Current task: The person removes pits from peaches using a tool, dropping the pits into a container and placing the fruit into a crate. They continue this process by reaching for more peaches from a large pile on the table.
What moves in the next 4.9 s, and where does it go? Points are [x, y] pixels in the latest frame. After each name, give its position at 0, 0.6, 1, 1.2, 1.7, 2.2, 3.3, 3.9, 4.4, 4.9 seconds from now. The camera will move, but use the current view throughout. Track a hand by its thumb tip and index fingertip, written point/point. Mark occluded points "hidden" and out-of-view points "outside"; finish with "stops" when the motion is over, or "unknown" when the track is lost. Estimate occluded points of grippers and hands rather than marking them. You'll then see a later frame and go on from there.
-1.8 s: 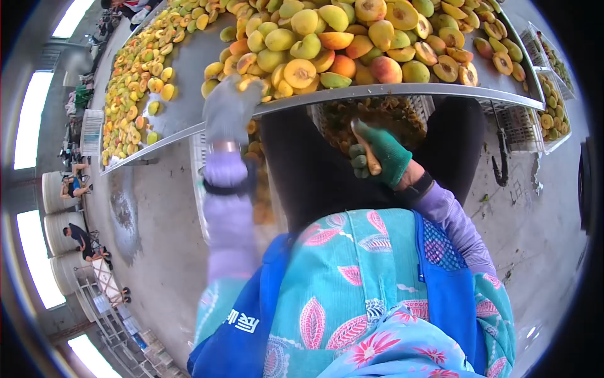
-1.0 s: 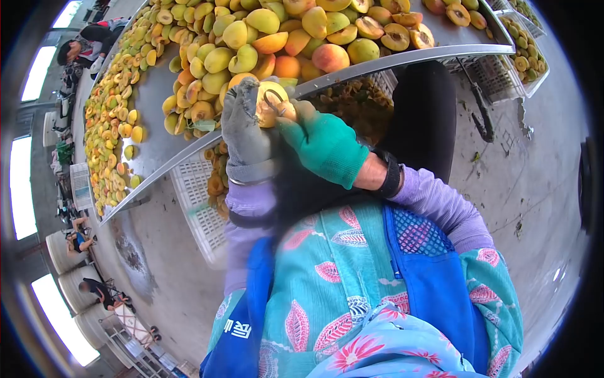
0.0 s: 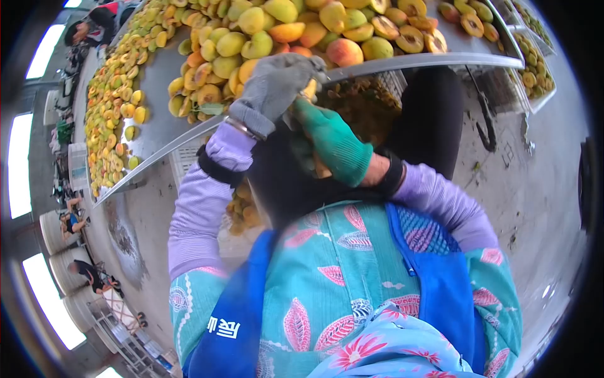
wooden-handled pitting tool: [308, 142] [341, 110] [334, 122] [267, 112] [264, 103] [273, 111] [280, 104] [290, 86] [284, 90] [281, 100]
yellow peach half: [308, 90] [217, 139] hidden hidden hidden hidden hidden hidden hidden hidden
yellow peach half: hidden hidden [172, 85] [168, 110] [249, 94] [268, 93] hidden hidden hidden hidden
yellow peach half: hidden hidden hidden hidden [160, 97] [160, 97] hidden [173, 75] [263, 94] [267, 92]
left hand: [313, 61]/[317, 67] [199, 114]/[214, 112] [178, 104]/[170, 102] [147, 121]/[158, 101] [226, 83]/[239, 74] [254, 67]/[267, 71] [165, 90]/[165, 87] [179, 84]/[176, 66] [249, 81]/[258, 68] [247, 73]/[259, 67]
right hand: [298, 100]/[290, 125] [338, 87]/[338, 112] [325, 96]/[323, 118] [268, 116]/[283, 123] [258, 115]/[279, 113] [261, 114]/[270, 133] [265, 97]/[274, 118] [271, 61]/[275, 82] [278, 104]/[299, 99] [275, 114]/[296, 109]

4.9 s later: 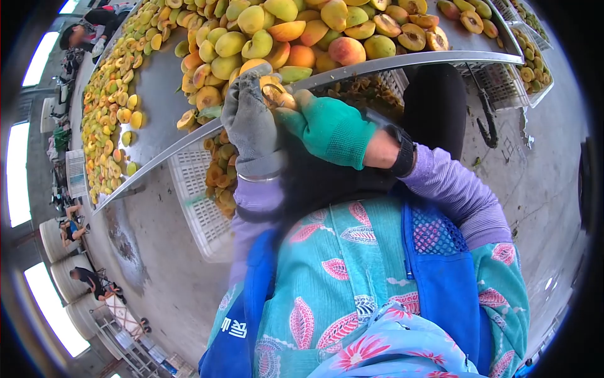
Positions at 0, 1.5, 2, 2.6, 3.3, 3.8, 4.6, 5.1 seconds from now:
wooden-handled pitting tool: [286, 101] [265, 113] [278, 113] [308, 145] [303, 155] [317, 134] [283, 107] [293, 120]
yellow peach half: [187, 120] [196, 112] [267, 98] [274, 102] [275, 102] hidden hidden hidden
yellow peach half: hidden hidden hidden hidden hidden [198, 69] [267, 99] [284, 89]
left hand: [250, 73]/[263, 67] [189, 106]/[189, 95] [245, 83]/[262, 74] [268, 78]/[286, 75] [242, 85]/[276, 77] [200, 72]/[192, 60] [253, 76]/[264, 66] [278, 70]/[285, 66]
right hand: [281, 116]/[301, 110] [260, 124]/[277, 123] [271, 126]/[288, 128] [286, 120]/[296, 156] [281, 119]/[292, 156] [299, 102]/[300, 133] [275, 118]/[281, 113] [278, 110]/[283, 128]

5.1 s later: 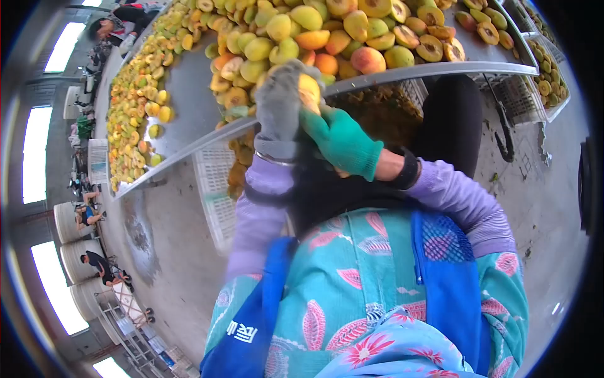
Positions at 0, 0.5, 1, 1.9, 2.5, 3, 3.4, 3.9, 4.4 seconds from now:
wooden-handled pitting tool: [314, 121] [325, 134] [318, 147] [311, 106] [311, 111] [330, 138] [331, 145] [344, 136] [305, 94]
yellow peach half: [308, 93] [309, 83] [266, 135] hidden hidden hidden hidden hidden hidden
yellow peach half: hidden hidden hidden [273, 97] [305, 98] [325, 92] [313, 100] hidden hidden
left hand: [302, 75]/[309, 71] [297, 56]/[316, 67] [232, 119]/[251, 114] [280, 93]/[276, 79] [282, 80]/[301, 75] [340, 69]/[346, 87] [302, 65]/[326, 88] [236, 102]/[228, 95] [243, 103]/[232, 83]
right hand: [301, 111]/[305, 128] [305, 96]/[309, 127] [310, 115]/[314, 148] [307, 114]/[316, 112] [304, 113]/[306, 124] [317, 100]/[312, 128] [315, 111]/[315, 141] [339, 103]/[334, 128] [291, 114]/[297, 100]

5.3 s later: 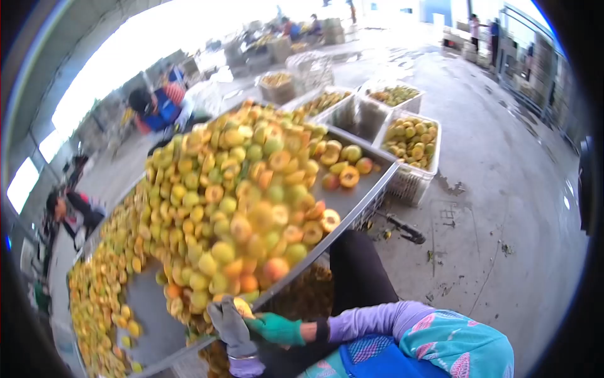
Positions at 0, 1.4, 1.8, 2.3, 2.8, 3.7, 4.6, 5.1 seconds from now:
wooden-handled pitting tool: [251, 317] [230, 315] [236, 317] [244, 327] [272, 331] [233, 321] [268, 337] [264, 348]
yellow peach half: hidden [183, 314] [225, 320] [234, 320] [218, 337] hidden hidden hidden
yellow peach half: hidden hidden hidden hidden hidden [224, 315] [244, 311] [232, 330]
left hand: [223, 299]/[227, 299] [181, 312]/[179, 305] [203, 316]/[219, 304] [213, 315]/[229, 310] [195, 327]/[209, 323] [204, 312]/[215, 301] [229, 301]/[242, 300] [217, 323]/[231, 311]
right hand: [244, 318]/[243, 325] [227, 324]/[236, 320] [236, 326]/[249, 319] [242, 332]/[249, 334] [256, 313]/[268, 329] [233, 328]/[241, 323] [245, 321]/[253, 338] [240, 339]/[248, 354]

